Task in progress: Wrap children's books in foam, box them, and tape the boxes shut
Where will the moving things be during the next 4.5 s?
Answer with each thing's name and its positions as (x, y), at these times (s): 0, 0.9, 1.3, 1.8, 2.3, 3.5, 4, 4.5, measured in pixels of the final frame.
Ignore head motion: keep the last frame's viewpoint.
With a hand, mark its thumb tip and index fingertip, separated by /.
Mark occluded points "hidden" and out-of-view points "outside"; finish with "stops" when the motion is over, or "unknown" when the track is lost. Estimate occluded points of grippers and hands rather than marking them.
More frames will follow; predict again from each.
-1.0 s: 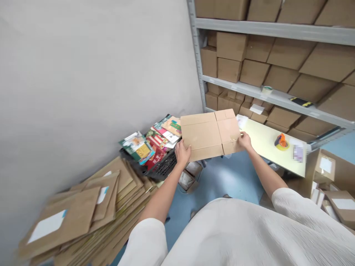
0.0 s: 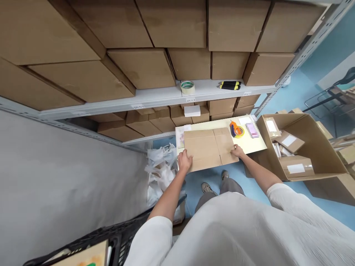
brown cardboard box: (210, 149) (214, 143) (213, 143) (211, 145) (206, 129) (213, 124) stops
left hand: (191, 156)/(186, 150) (205, 152)/(204, 145) (198, 147)/(196, 144) (192, 147)/(186, 141) (186, 135)/(182, 135) unknown
right hand: (231, 151)/(233, 146) (223, 149)/(222, 142) (228, 143)/(229, 139) (230, 140)/(233, 136) (230, 124)/(233, 122) (235, 112)/(232, 110) (230, 122)/(230, 110) (231, 111)/(229, 110)

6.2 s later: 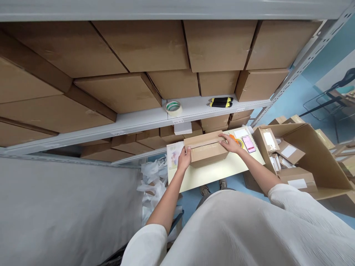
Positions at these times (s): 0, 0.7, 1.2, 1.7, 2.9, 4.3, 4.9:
brown cardboard box: (206, 148) (208, 150) (209, 149) (208, 155) (212, 153) (211, 155) (211, 156)
orange and blue tape dispenser: (235, 140) (235, 140) (235, 140) (235, 140) (234, 139) (212, 139) (207, 143)
left hand: (190, 146)/(190, 146) (192, 151)/(191, 148) (192, 148)/(190, 146) (192, 152)/(193, 152) (197, 151)/(199, 148) stops
right hand: (220, 142)/(218, 136) (223, 144)/(221, 137) (223, 143)/(220, 136) (222, 146)/(220, 140) (233, 145)/(233, 145) (221, 144)/(215, 143) (218, 148)/(212, 140)

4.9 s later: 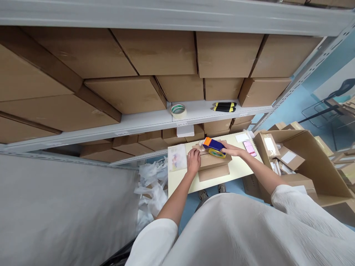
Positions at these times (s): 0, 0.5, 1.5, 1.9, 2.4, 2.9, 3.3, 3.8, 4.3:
orange and blue tape dispenser: (215, 147) (217, 147) (211, 148) (213, 147) (209, 149) stops
left hand: (199, 154)/(201, 151) (195, 147)/(199, 148) (192, 147)/(193, 149) (184, 150)/(184, 153) (185, 154)/(185, 156) (188, 155)/(188, 157) unknown

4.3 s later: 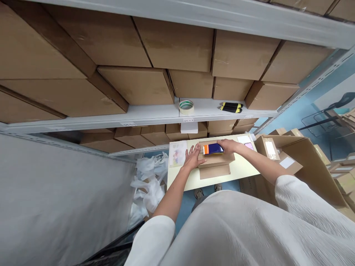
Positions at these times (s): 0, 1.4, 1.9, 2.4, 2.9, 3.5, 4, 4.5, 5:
brown cardboard box: (215, 159) (220, 154) stops
orange and blue tape dispenser: (213, 149) (250, 145) (246, 147) (240, 146) (238, 145) (236, 146) (240, 146) (238, 149) (239, 150)
right hand: (224, 153)/(218, 147) (258, 150)/(252, 144) (254, 149)/(247, 145) (245, 149)/(240, 145) (242, 147)/(238, 145) (234, 149)/(233, 145) (237, 148)/(240, 147) (237, 154)/(239, 152) (237, 151)/(238, 151)

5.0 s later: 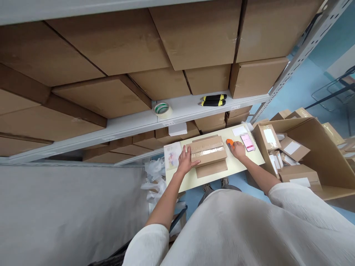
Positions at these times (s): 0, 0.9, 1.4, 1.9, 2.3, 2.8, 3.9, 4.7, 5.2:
brown cardboard box: (209, 153) (207, 154) (203, 148) (206, 150) (206, 151) (203, 152) (195, 151) (199, 149) (200, 149)
left hand: (199, 160)/(190, 146) (192, 151)/(189, 144) (189, 151)/(185, 145) (194, 164)/(191, 161) (193, 148)/(187, 140) (184, 146)/(171, 140) (191, 159)/(187, 145) (193, 164)/(190, 140) (192, 165)/(189, 141)
right hand: (231, 146)/(233, 145) (218, 145)/(220, 137) (219, 142)/(222, 135) (222, 156)/(225, 155) (216, 142)/(217, 137) (216, 139)/(219, 132) (214, 147)/(210, 145) (207, 151)/(206, 152) (215, 149)/(215, 138)

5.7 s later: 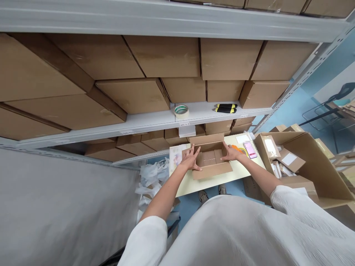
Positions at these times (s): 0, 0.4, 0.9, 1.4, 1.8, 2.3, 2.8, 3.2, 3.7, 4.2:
foam-wrapped children's books: (176, 157) (176, 157) (176, 157) (177, 157) (179, 157) (179, 156) (172, 153) (163, 149) (200, 143) (208, 158)
left hand: (201, 171)/(200, 147) (201, 172)/(200, 148) (197, 160)/(192, 147) (174, 160)/(170, 160) (179, 163)/(170, 161) (179, 163)/(172, 161) unknown

